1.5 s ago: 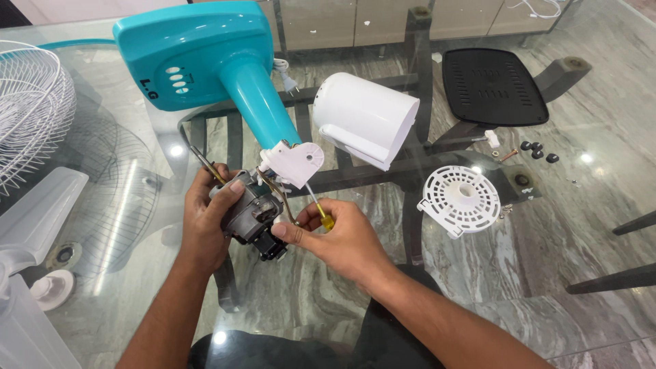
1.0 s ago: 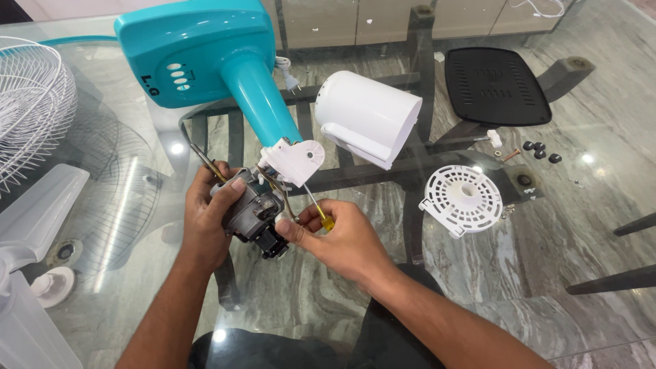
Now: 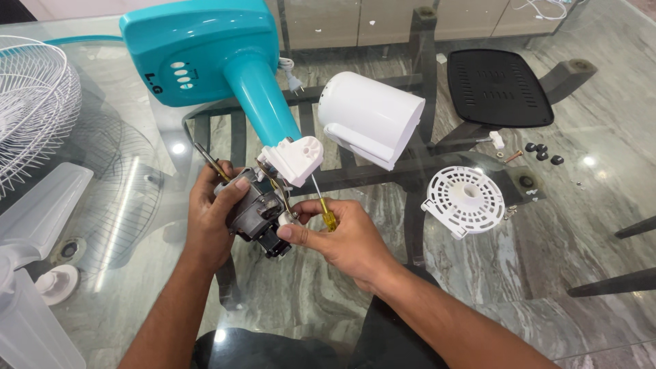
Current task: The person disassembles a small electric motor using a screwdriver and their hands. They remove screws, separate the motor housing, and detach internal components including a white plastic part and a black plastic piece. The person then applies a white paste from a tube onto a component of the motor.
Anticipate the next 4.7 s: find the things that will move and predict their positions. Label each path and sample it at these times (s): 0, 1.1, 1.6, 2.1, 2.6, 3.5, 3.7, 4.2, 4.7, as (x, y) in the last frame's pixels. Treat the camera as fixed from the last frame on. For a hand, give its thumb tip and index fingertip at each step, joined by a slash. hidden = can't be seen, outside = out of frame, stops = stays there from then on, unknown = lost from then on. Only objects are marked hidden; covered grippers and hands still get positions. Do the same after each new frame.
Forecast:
yellow-handled screwdriver: (324, 208) (352, 192) (338, 196) (347, 181) (353, 171) (354, 171) (354, 172) (353, 169) (336, 198)
right hand: (282, 233)/(292, 215) (311, 194)/(306, 169) (302, 194)/(297, 157) (317, 184)/(313, 179) (319, 167)/(318, 166) (315, 175)/(314, 166) (315, 177)/(315, 169) (320, 175)/(318, 166) (292, 223)/(304, 205)

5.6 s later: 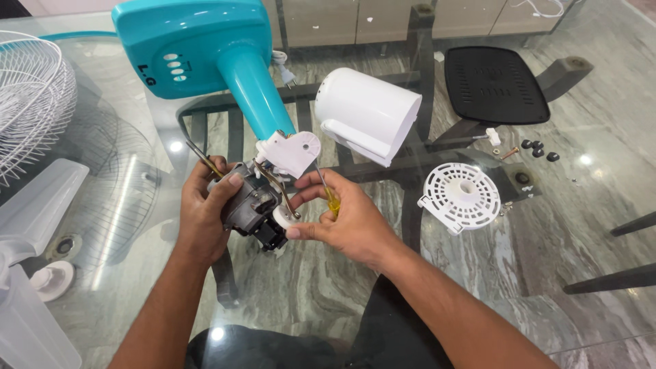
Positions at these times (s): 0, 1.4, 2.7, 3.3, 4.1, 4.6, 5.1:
grey electric fan motor with white bracket: (251, 205) (256, 201) (247, 195) (254, 196) (247, 187) (250, 190) (253, 197)
yellow-handled screwdriver: (329, 195) (332, 194) (302, 188) (309, 204) (321, 175) (316, 197) (301, 198)
left hand: (234, 178)/(225, 168) (238, 175)/(227, 171) (242, 174)/(209, 169) (233, 165)/(223, 163) (254, 177)/(211, 160) (253, 175)/(217, 160) (243, 176)/(227, 166)
right hand: (288, 235)/(297, 189) (288, 225)/(301, 188) (305, 195)/(302, 186) (314, 200)/(317, 215) (324, 184)/(315, 194) (307, 200)/(305, 207) (308, 193)/(308, 222)

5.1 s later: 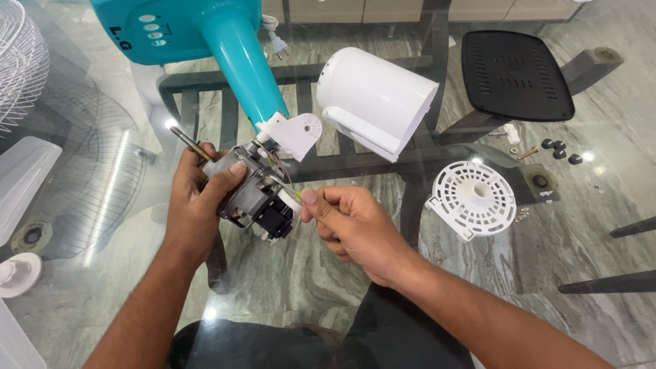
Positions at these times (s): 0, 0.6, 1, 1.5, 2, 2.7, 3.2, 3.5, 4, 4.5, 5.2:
grey electric fan motor with white bracket: (247, 192) (254, 195) (256, 195) (260, 191) (261, 190) (262, 190) (265, 187) (265, 188) (264, 186) (267, 184) (271, 188)
yellow-handled screwdriver: (301, 198) (305, 199) (314, 199) (311, 194) (319, 194) (317, 191) (325, 195) (324, 196) (322, 191) (327, 187) (331, 193)
left hand: (236, 168)/(218, 156) (246, 172)/(227, 158) (249, 174)/(230, 158) (255, 173)/(230, 157) (255, 172)/(231, 161) (260, 173)/(233, 159) (264, 173)/(234, 162) (265, 173)/(234, 164) (264, 170)/(234, 165) (266, 166)/(234, 164) (271, 172)/(235, 164)
right hand: (309, 194)/(308, 224) (303, 194)/(315, 231) (303, 196)/(314, 220) (299, 192)/(316, 227) (303, 194)/(330, 216) (304, 187)/(333, 225) (309, 191)/(335, 226) (305, 191)/(331, 224) (305, 191)/(339, 214) (308, 192)/(340, 196) (310, 190)/(342, 227)

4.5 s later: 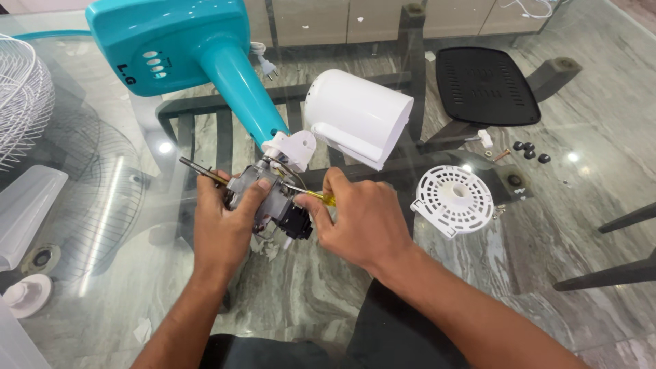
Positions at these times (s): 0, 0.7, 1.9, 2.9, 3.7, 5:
grey electric fan motor with white bracket: (263, 197) (267, 200) (265, 198) (265, 198) (268, 200) (291, 189)
yellow-handled screwdriver: (319, 196) (323, 201) (316, 189) (307, 192) (307, 193) (345, 191)
left hand: (262, 180)/(233, 180) (267, 185)/(234, 179) (263, 184)/(234, 185) (265, 186)/(232, 184) (263, 189)/(235, 183) (268, 203)/(246, 147)
right hand: (302, 200)/(332, 203) (304, 199)/(335, 232) (306, 194)/(326, 195) (302, 193)/(328, 201) (298, 196)/(330, 209) (325, 204)/(325, 210)

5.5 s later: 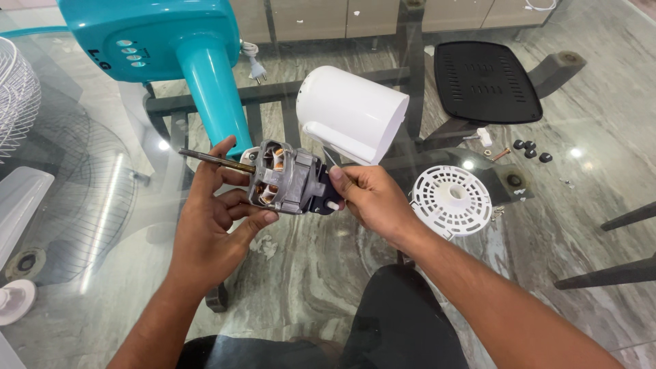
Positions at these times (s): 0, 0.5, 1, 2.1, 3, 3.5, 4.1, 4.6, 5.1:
grey electric fan motor with white bracket: (289, 180) (268, 165) (240, 183) (241, 184) (268, 183) (271, 179) (270, 175) (279, 178) (253, 181)
yellow-handled screwdriver: (339, 170) (351, 162) (304, 187) (306, 190) (333, 191) (333, 186) (327, 175) (319, 159) (316, 173)
teal fan base: (168, 43) (170, 46) (171, 58) (171, 58) (168, 47) (169, 43) (164, 34) (175, 34) (177, 41)
left hand: (274, 216)/(230, 139) (250, 201)/(239, 158) (185, 170)/(241, 160) (184, 169)/(236, 165) (260, 189)/(232, 184) (235, 173)/(246, 185) (242, 187)/(238, 240) (285, 179)/(281, 157) (267, 173)/(261, 154)
right hand: (332, 166)/(337, 204) (333, 170)/(318, 160) (315, 194)/(282, 179) (311, 196)/(299, 203) (329, 172)/(316, 175) (329, 163)/(315, 166) (320, 157)/(308, 156) (317, 169)/(302, 155) (312, 184)/(306, 162)

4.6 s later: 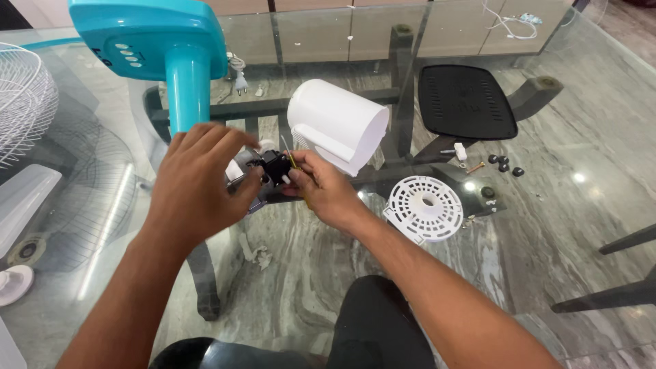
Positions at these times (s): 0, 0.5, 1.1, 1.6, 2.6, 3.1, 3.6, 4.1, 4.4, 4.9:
grey electric fan motor with white bracket: (251, 174) (228, 177) (228, 189) stops
yellow-handled screwdriver: (293, 162) (288, 173) (288, 186) (289, 195) (290, 192) (292, 192) (285, 190) (293, 190) stops
teal fan base: (164, 48) (166, 54) (152, 55) stops
left hand: (252, 173)/(248, 153) (241, 170)/(238, 153) (253, 180)/(245, 168) (252, 182)/(243, 172) (258, 184)/(248, 173) (256, 183)/(249, 174) (255, 182)/(243, 172) (254, 182)/(243, 168) (256, 185)/(242, 171) (260, 184)/(265, 155)
right hand: (290, 171)/(279, 158) (283, 183)/(280, 164) (285, 189)/(282, 189) (283, 195)/(282, 195) (281, 195)/(278, 181) (282, 193)/(285, 199) (283, 193)/(289, 195) (288, 188)/(282, 179) (290, 191)/(294, 174) (291, 197)/(284, 173)

